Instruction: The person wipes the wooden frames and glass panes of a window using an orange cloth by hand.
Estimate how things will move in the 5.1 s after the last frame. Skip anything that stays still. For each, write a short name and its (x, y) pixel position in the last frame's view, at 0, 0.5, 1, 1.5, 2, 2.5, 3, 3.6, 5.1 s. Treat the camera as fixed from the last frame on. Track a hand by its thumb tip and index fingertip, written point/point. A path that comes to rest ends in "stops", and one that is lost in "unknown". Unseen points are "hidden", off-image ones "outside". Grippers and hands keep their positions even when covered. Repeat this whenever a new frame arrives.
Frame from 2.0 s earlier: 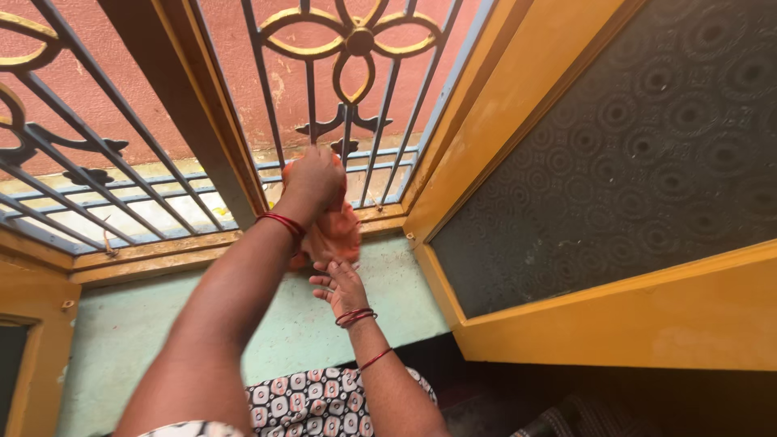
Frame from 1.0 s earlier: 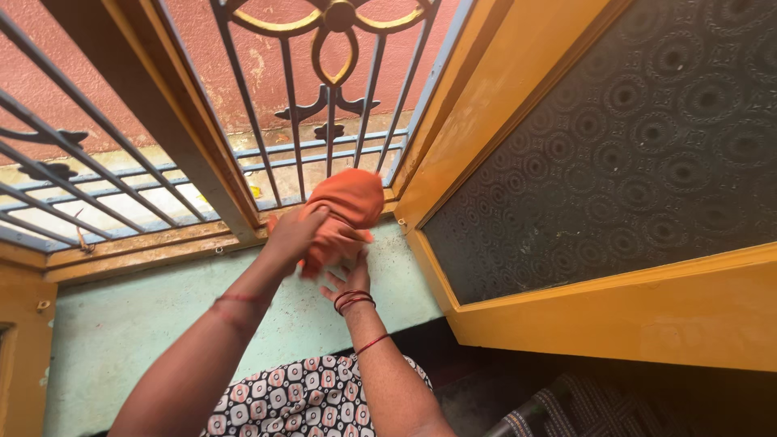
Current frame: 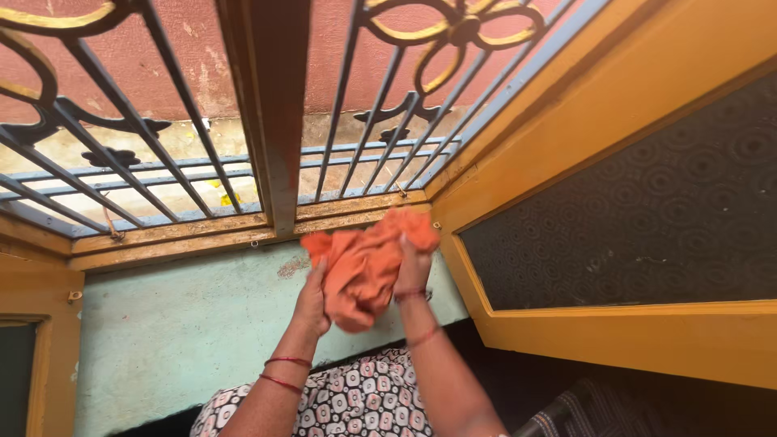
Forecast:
orange cloth: (367, 265) (361, 210) (359, 213) (352, 216) (351, 204) (350, 196) (303, 243) (341, 249) (368, 250)
left hand: (321, 260)/(336, 255) (319, 253)/(295, 232) (319, 254)/(293, 233) (318, 254)/(291, 231) (317, 251)/(289, 230) (306, 248)/(285, 229) (278, 260)/(263, 255) (299, 271)/(276, 260) (305, 263)/(303, 258)
right hand: (404, 236)/(409, 220) (395, 151)/(404, 150) (406, 148)/(409, 151) (395, 147)/(397, 155) (385, 166)/(381, 167) (338, 163)/(345, 150) (324, 240)/(325, 217) (370, 228)/(369, 215) (405, 202)/(427, 185)

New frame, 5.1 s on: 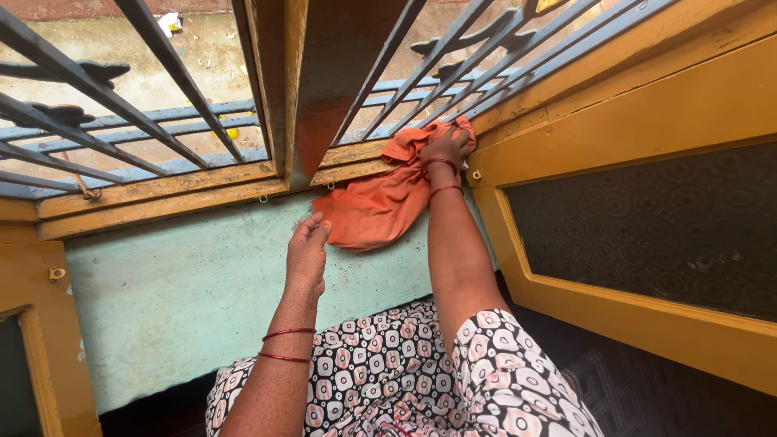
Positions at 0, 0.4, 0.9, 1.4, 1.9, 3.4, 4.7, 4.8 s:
orange cloth: (386, 197) (385, 197) (391, 196) (360, 209) (358, 211) (279, 218) (263, 224) (256, 226)
left hand: (327, 225)/(321, 215) (329, 225)/(325, 215) (330, 224)/(324, 213) (327, 227)/(323, 217) (317, 225)/(310, 216) (188, 230)/(179, 229) (156, 242)/(160, 236) (156, 241)/(159, 236)
right hand: (430, 142)/(456, 121) (435, 166)/(439, 158) (437, 153)/(452, 127) (331, 200)/(328, 166) (320, 203)/(325, 181) (199, 215)/(194, 196) (189, 213)/(189, 185) (166, 206)/(142, 184)

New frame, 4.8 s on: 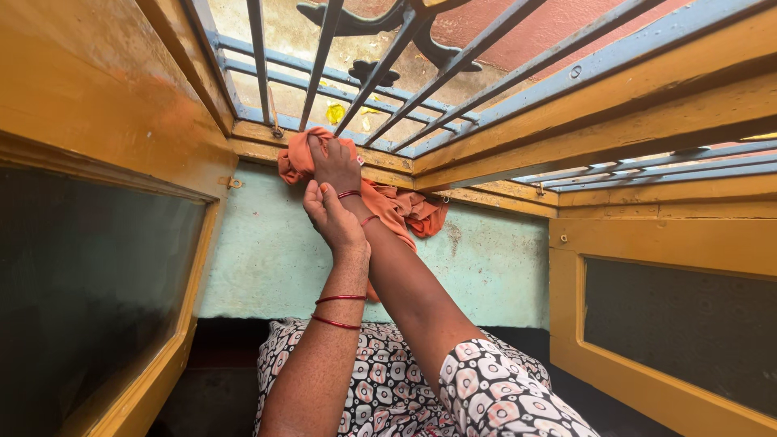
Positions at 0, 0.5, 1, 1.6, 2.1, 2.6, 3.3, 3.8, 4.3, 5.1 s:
orange cloth: (379, 206) (395, 211) (389, 206) (369, 199) (382, 206) (371, 209) (349, 193) (342, 192) (350, 214) (371, 227)
left hand: (324, 186)/(317, 182) (324, 188)/(318, 184) (321, 187)/(316, 180) (315, 186)/(311, 177) (314, 187)/(310, 180) (305, 184)/(300, 175) (275, 189)/(274, 179) (250, 188)/(251, 177) (280, 184)/(281, 178) (299, 188)/(299, 185)
right hand: (319, 160)/(312, 134) (352, 172)/(365, 150) (346, 177)/(342, 155) (310, 162)/(302, 137) (364, 170)/(368, 157) (345, 168)/(344, 137) (244, 135)/(224, 119) (238, 141)/(229, 121) (352, 177)/(346, 163) (391, 193)/(392, 178)

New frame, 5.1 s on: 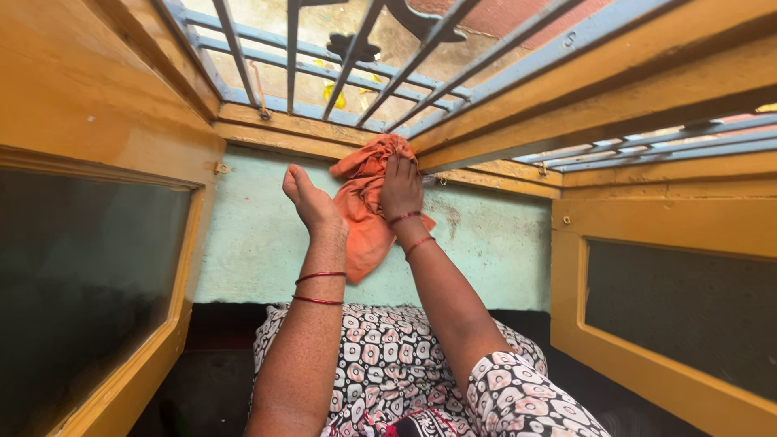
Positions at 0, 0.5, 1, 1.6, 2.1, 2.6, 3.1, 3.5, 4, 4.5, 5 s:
orange cloth: (368, 209) (372, 216) (379, 237) (406, 231) (400, 249) (461, 164) (426, 177) (422, 178) (542, 114) (462, 133) (414, 170)
left hand: (293, 169)/(294, 167) (304, 170)/(303, 171) (311, 175)/(308, 174) (316, 175)/(314, 173) (322, 174)/(320, 174) (339, 171)/(335, 171) (323, 170)/(321, 169) (330, 168)/(329, 168) (335, 169)/(336, 168) stops
right hand: (387, 174)/(388, 158) (380, 182)/(384, 151) (408, 198)/(414, 179) (443, 184)/(452, 176) (422, 229)/(418, 215) (466, 133)/(550, 144) (406, 149)/(437, 146) (460, 139)/(478, 143) (672, 4)/outside (467, 104)/(524, 97) (405, 174)/(414, 143)

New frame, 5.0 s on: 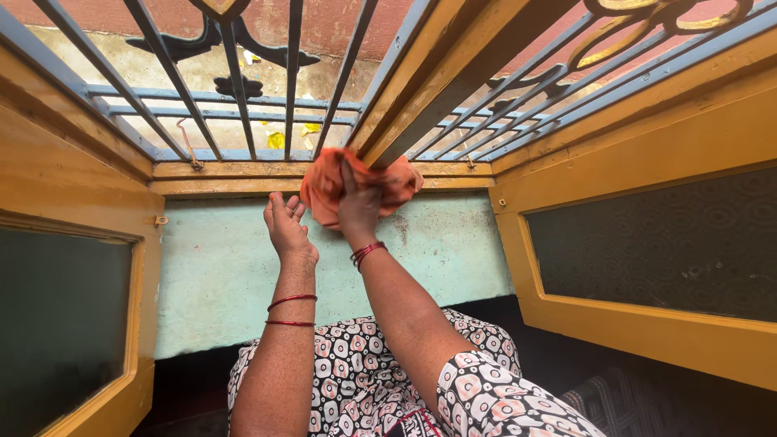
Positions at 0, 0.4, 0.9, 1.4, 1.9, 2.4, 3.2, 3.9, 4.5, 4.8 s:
orange cloth: (354, 186) (356, 215) (428, 179) (409, 210) (471, 133) (414, 195) (450, 179) (431, 190) (426, 203) (371, 220)
left hand: (273, 196)/(279, 194) (290, 197)/(293, 198) (301, 197)/(300, 200) (314, 197)/(316, 199) (325, 195)/(327, 197) stops
right hand: (348, 192)/(347, 162) (365, 236)/(362, 217) (438, 105)/(450, 84) (377, 222)/(386, 204) (474, 95)/(532, 77) (431, 182)/(435, 180) (504, 150)/(499, 140) (454, 165)/(474, 150) (449, 178)/(478, 161) (368, 196)/(370, 176)

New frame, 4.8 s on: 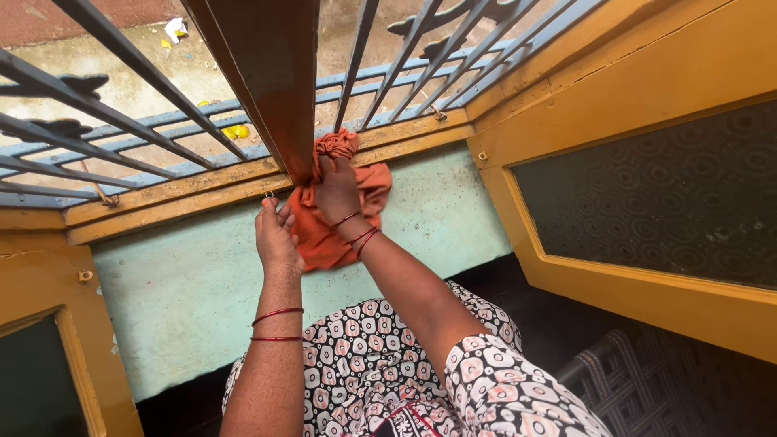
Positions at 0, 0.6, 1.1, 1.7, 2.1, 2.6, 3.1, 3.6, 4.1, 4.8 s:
orange cloth: (334, 206) (359, 199) (309, 233) (352, 228) (348, 261) (426, 189) hidden hidden hidden hidden
left hand: (266, 202)/(275, 200) (266, 203)/(272, 204) (304, 211)/(272, 210) (330, 244)/(328, 217) (314, 233)/(331, 225) (370, 251)/(374, 183) unknown
right hand: (325, 180)/(321, 159) (372, 170)/(374, 150) (371, 180)/(374, 152) (376, 210)/(368, 217) (373, 222)/(343, 219) (544, 54)/(524, 38) unknown

